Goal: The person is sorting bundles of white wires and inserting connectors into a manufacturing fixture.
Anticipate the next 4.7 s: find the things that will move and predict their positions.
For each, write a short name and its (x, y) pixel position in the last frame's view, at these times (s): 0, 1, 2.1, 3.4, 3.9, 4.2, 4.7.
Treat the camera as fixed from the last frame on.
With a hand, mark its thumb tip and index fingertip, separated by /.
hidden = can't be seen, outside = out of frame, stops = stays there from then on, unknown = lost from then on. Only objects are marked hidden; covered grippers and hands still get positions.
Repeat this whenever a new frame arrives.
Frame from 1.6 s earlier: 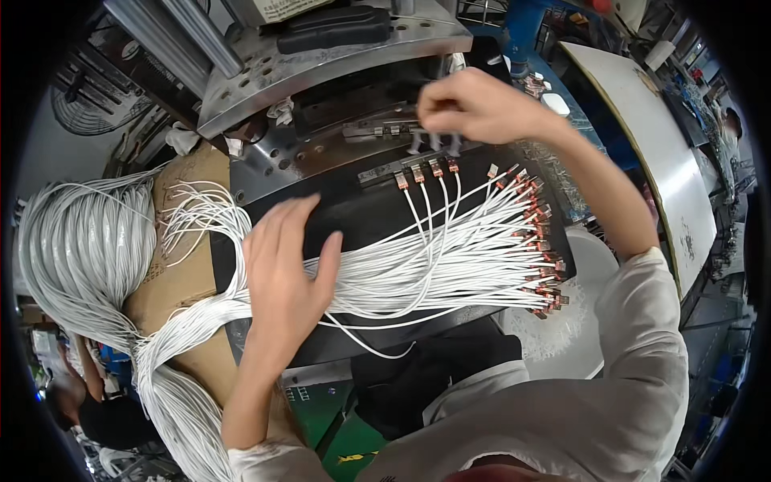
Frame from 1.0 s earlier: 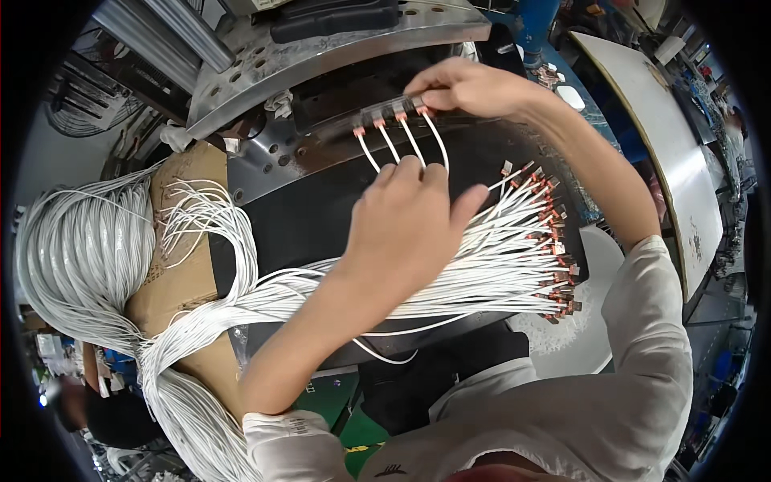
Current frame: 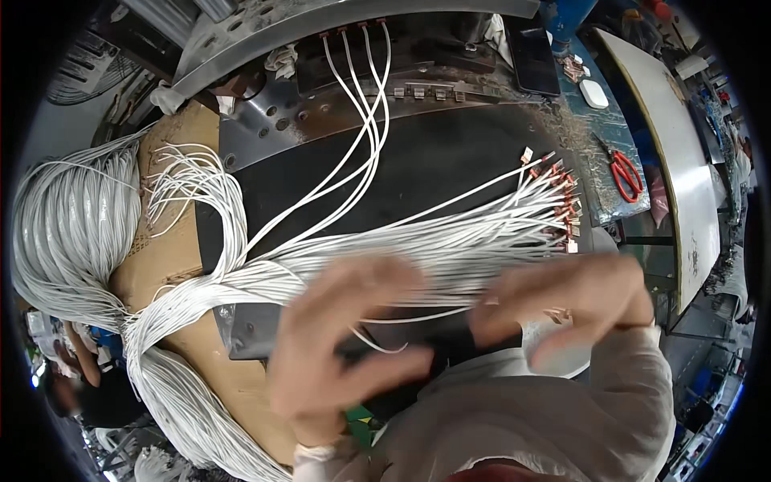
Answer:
bunch of four white USB cables: (371, 120) (371, 120) (371, 120) (264, 141) (266, 151) stops
left hand: (436, 352)/(415, 279) (329, 358)/(329, 352) (411, 459)/(405, 454) (266, 177)/(264, 162) (312, 300)/(320, 264) (335, 272)/(336, 255) (257, 203)/(279, 209)
right hand: (532, 364)/(486, 339) (517, 292)/(486, 285) (532, 374)/(525, 364) (564, 455)/(571, 426) (359, 344)/(318, 252) (558, 228)/(519, 194) (517, 109)/(504, 123)

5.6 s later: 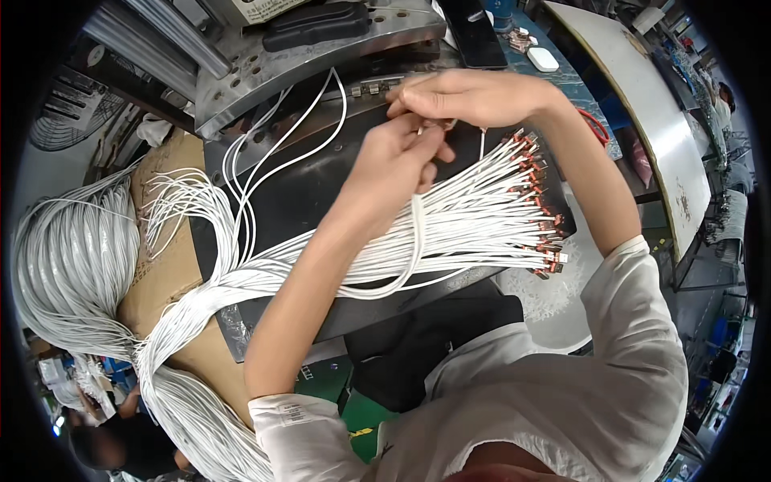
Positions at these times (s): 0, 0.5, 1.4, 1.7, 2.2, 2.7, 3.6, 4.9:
metal connector jig bar: (385, 86) (398, 101) (378, 117) (384, 120) (394, 129) (395, 117) (395, 117) hidden
bunch of four white USB cables: (259, 157) (259, 157) (259, 157) (259, 157) (259, 157) (260, 131) hidden hidden
bunch of four white USB cables: (417, 235) (403, 243) (414, 235) (418, 233) (426, 230) (429, 200) (429, 200) (335, 146)
left hand: (442, 129)/(449, 134) (412, 164)/(409, 156) (412, 154)/(412, 155) (407, 151)/(412, 160) (406, 167)/(406, 158) (353, 83)/(325, 65) (358, 155)/(344, 130) (339, 68)/(322, 75)
right hand: (407, 100)/(400, 107) (420, 111)/(437, 110) (405, 116)/(403, 129) (412, 116)/(411, 129) (418, 148)/(405, 129) (357, 16)/(355, 13) (424, 81)/(434, 80) (342, 16)/(337, 4)

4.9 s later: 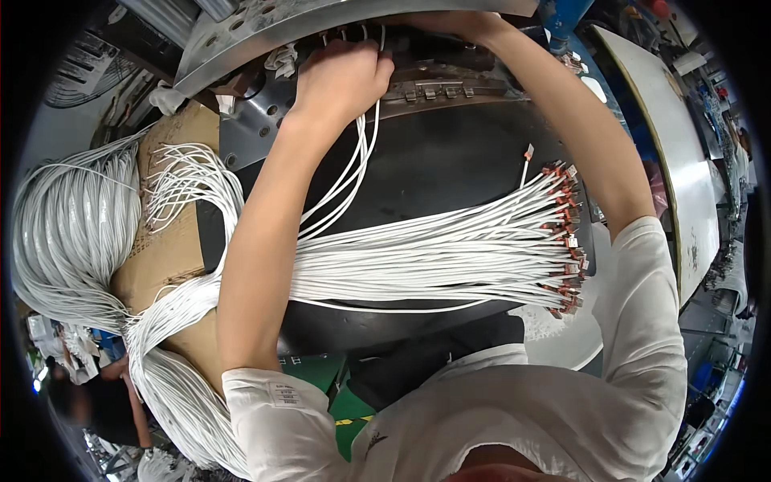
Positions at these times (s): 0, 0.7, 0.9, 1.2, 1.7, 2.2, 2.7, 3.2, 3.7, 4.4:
bunch of four white USB cables: (365, 139) (284, 115) stops
bunch of four white USB cables: hidden hidden hidden hidden hidden hidden (406, 141) (431, 183) (427, 140) (423, 254)
left hand: (385, 58)/(365, 61) (322, 348)/(339, 330) (332, 342)/(336, 324) (334, 338)/(339, 323) (424, 236)/(427, 196) (379, 240)/(365, 216) (302, 160)/(315, 165) (388, 233)/(378, 219) (311, 183)/(321, 206) (442, 165)/(454, 153)
right hand: (396, 3)/outside (491, 323)/(492, 310) (537, 292)/(501, 278) (528, 288)/(491, 276) (485, 422)/(445, 403) (534, 192)/(549, 179) (466, 140)/(438, 154) (500, 177)/(488, 157) (521, 168)/(521, 165) (442, 109)/(452, 83)

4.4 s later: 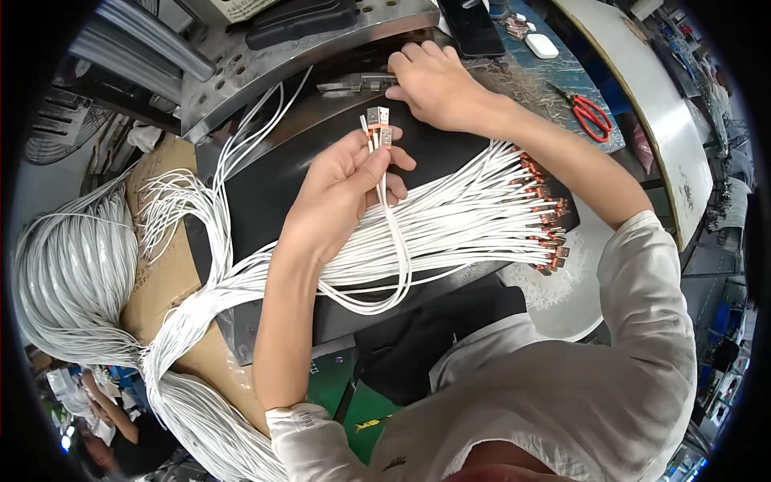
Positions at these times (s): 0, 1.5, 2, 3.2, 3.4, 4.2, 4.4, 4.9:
metal connector jig bar: (376, 83) (372, 95) (370, 118) (395, 114) (395, 114) (386, 118) (360, 119) hidden
bunch of four white USB cables: (247, 139) (247, 139) (247, 139) (250, 137) (295, 142) hidden hidden hidden
bunch of four white USB cables: (395, 235) (396, 239) (412, 235) (430, 190) (430, 190) (418, 169) (400, 169) (343, 144)
left hand: (390, 145)/(404, 132) (378, 141)/(380, 152) (378, 144)/(389, 154) (315, 69)/(312, 53) (309, 155)/(298, 158) (457, 172)/(423, 145) (432, 149)/(403, 155) (340, 68)/(329, 88)
right hand: (392, 96)/(397, 70) (392, 124)/(388, 112) (396, 141)/(388, 124) (336, 4)/outside (375, 31)/(378, 16) (452, 102)/(442, 88) (399, 97)/(387, 96) outside

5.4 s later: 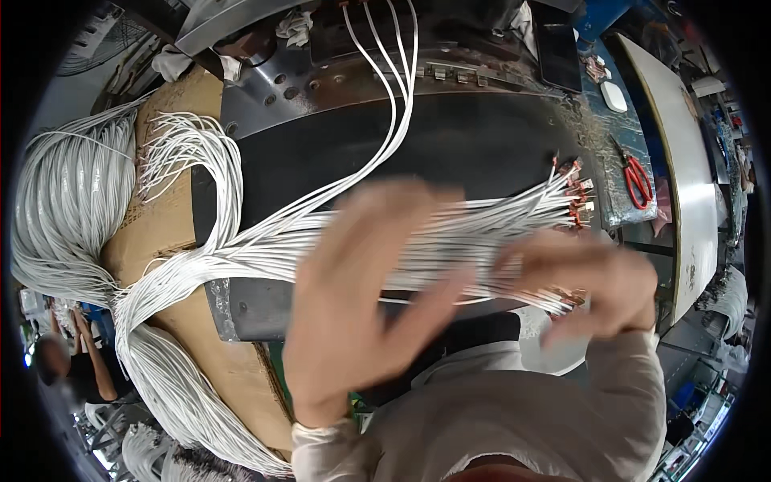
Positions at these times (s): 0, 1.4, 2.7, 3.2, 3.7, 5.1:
large bundle of white USB cables: (392, 251) (392, 251) (257, 265) (306, 275) (391, 270) (391, 270)
clear plastic wrap strip: (222, 304) (222, 304) (214, 268) (236, 296) (221, 275) (221, 275)
left hand: (470, 278)/(437, 209) (235, 334)/(213, 323) (222, 279)/(210, 232) (219, 295)/(210, 262) (426, 255)/(413, 235) (436, 116)/(422, 95)
right hand: (537, 344)/(501, 294) (503, 427)/(469, 419) (271, 287)/(217, 219) (526, 276)/(494, 192) (556, 247)/(522, 167) (478, 119)/(477, 90)

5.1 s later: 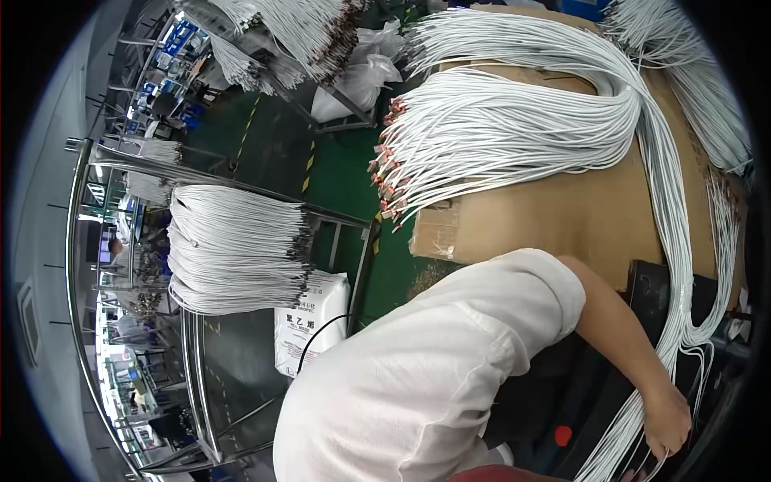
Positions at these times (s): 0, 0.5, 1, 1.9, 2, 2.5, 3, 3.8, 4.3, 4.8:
metal connector jig bar: hidden hidden hidden (655, 470) (654, 464) (652, 456) (641, 456) (635, 457) stops
bunch of four white USB cables: hidden (669, 468) outside (602, 462) (603, 465) (602, 464) (598, 467) (604, 478) stops
left hand: (651, 463)/(659, 450) (689, 436)/(684, 429) outside (620, 481)/(618, 475) outside/(620, 477) (624, 477)/(623, 469) (633, 471)/(626, 469) (657, 454)/(664, 448) (676, 439)/(683, 436) unknown
right hand: (631, 473)/(638, 471) outside unknown

